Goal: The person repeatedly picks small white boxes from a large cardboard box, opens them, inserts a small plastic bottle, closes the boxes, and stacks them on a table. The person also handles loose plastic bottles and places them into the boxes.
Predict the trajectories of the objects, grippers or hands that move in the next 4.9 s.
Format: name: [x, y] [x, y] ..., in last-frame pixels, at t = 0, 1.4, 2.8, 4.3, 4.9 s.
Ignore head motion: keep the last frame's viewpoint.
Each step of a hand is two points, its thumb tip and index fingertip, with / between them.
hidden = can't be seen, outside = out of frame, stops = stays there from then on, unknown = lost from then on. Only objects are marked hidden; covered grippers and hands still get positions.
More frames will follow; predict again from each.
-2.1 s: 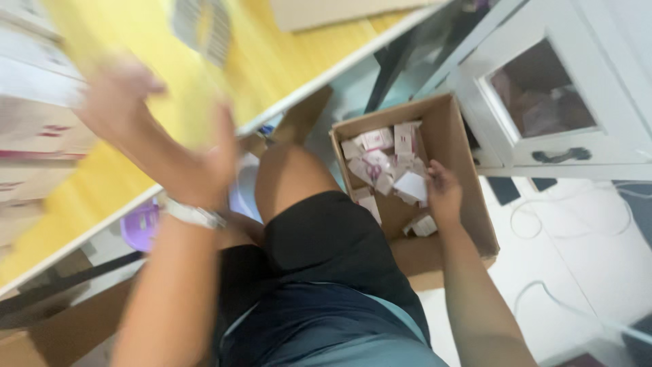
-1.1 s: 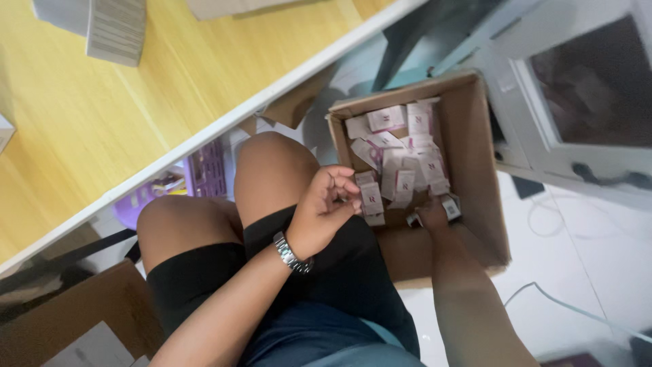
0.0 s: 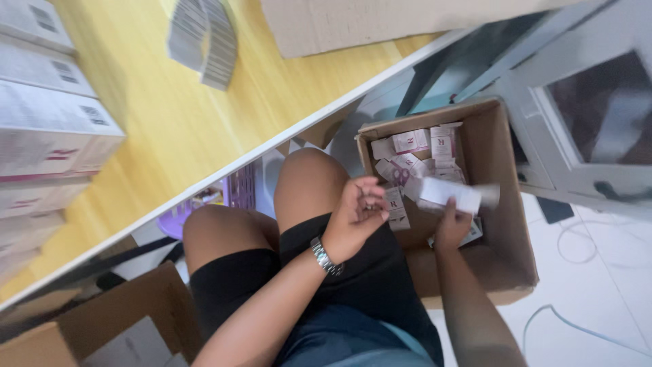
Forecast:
white and pink medicine box: [448, 195] outside outside hidden hidden
left hand: [385, 218]/[377, 184] outside outside/[2, 318] unknown
right hand: [454, 198]/[455, 195] [261, 263]/[222, 232] outside/[49, 308] outside outside

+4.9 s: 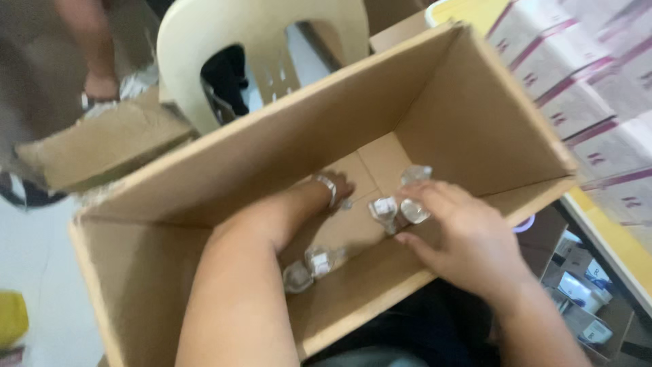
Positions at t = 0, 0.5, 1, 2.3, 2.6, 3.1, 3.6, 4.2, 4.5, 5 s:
clear plastic bottle: hidden [391, 71] outside outside outside outside outside outside hidden outside
left hand: [335, 211]/[351, 191] [430, 142]/[456, 79] outside outside outside outside outside outside outside outside
right hand: [398, 240]/[397, 199] [451, 222]/[483, 171] outside outside outside outside outside outside outside outside

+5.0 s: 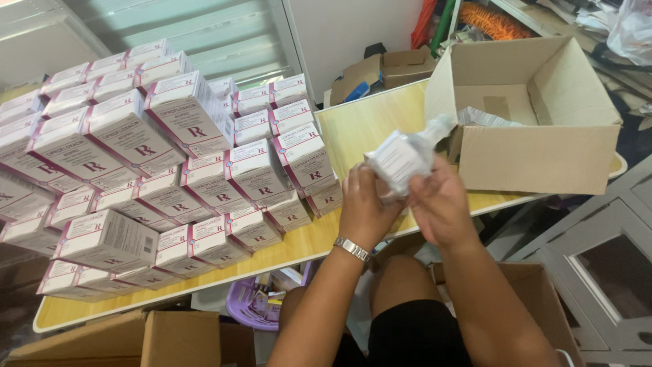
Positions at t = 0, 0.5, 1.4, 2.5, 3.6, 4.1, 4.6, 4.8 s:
clear plastic bottle: [410, 155] [388, 180] [386, 184] [387, 183] [380, 187] [388, 189] hidden hidden
folded paper leaflet: [395, 162] [381, 202] hidden hidden hidden hidden hidden hidden
left hand: [404, 200]/[377, 168] [402, 206]/[359, 182] [397, 211]/[358, 187] [398, 214]/[348, 176] [390, 210]/[345, 176] [394, 209]/[364, 184] [387, 204]/[353, 172] [393, 212]/[352, 171]
right hand: [417, 182]/[410, 145] [387, 198]/[395, 158] [379, 207]/[399, 177] [386, 205]/[417, 173] [372, 201]/[380, 179] [428, 158]/[425, 149] [391, 193]/[373, 171] [387, 192]/[375, 183]

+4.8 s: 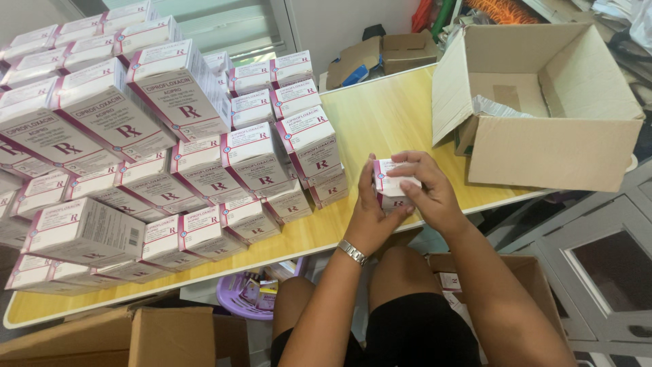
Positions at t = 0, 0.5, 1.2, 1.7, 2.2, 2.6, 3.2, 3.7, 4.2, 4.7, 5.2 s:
white and pink medicine box: [395, 185] [397, 186] [398, 183] [398, 185] [415, 128] [249, 75] hidden hidden hidden hidden hidden
left hand: [407, 207]/[367, 160] [408, 210]/[373, 161] [400, 210]/[383, 181] [398, 207]/[389, 183] [393, 284]/[351, 245] [352, 301]/[311, 260] [407, 302]/[390, 252] [448, 248]/[439, 233] [444, 252]/[440, 245] [456, 264]/[450, 255] [453, 263]/[450, 254]
right hand: [404, 186]/[393, 176] [400, 178]/[400, 171] [397, 195]/[410, 183] [398, 197]/[415, 178] [405, 158]/[454, 113] [260, 104]/[253, 4] [449, 186]/[454, 150] [501, 258]/[511, 253] [447, 291]/[448, 284] [435, 316]/[438, 293] [420, 317]/[419, 302]

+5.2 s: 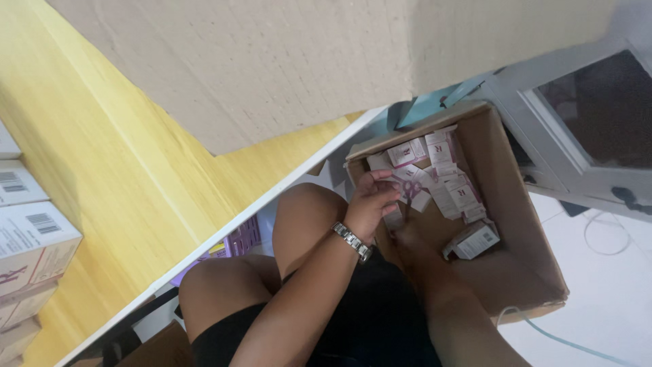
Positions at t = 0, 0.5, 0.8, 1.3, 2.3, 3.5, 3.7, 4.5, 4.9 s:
white and pink medicine box: [394, 217] [394, 217] [395, 216] [395, 215] outside outside outside outside outside
left hand: [395, 192]/[391, 175] [399, 189]/[396, 173] [391, 188]/[386, 171] [376, 309]/[306, 222] outside outside outside outside outside
right hand: [379, 237]/[377, 216] [374, 231]/[374, 215] [367, 215]/[370, 201] [375, 272]/[409, 209] outside outside outside unknown

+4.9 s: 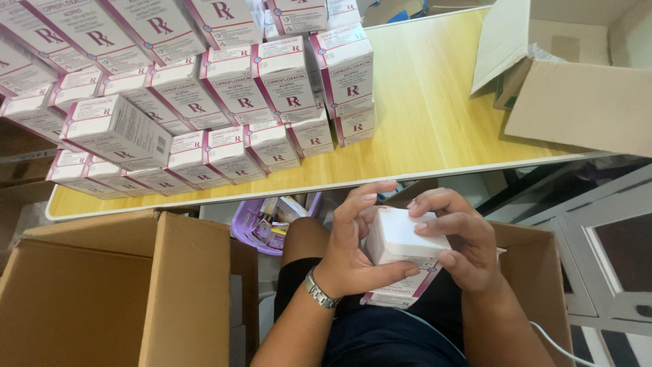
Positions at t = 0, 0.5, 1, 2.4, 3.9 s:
white and pink medicine box: [404, 250] [398, 248] [391, 248] [432, 131] [423, 141]
left hand: [413, 274]/[374, 201] [416, 272]/[387, 205] [369, 201]/[372, 191] [416, 159]/[424, 125] [417, 164]/[387, 122]
right hand: [441, 255]/[421, 231] [433, 236]/[424, 231] [431, 237]/[418, 193] [414, 160]/[429, 126] [429, 154]/[451, 120]

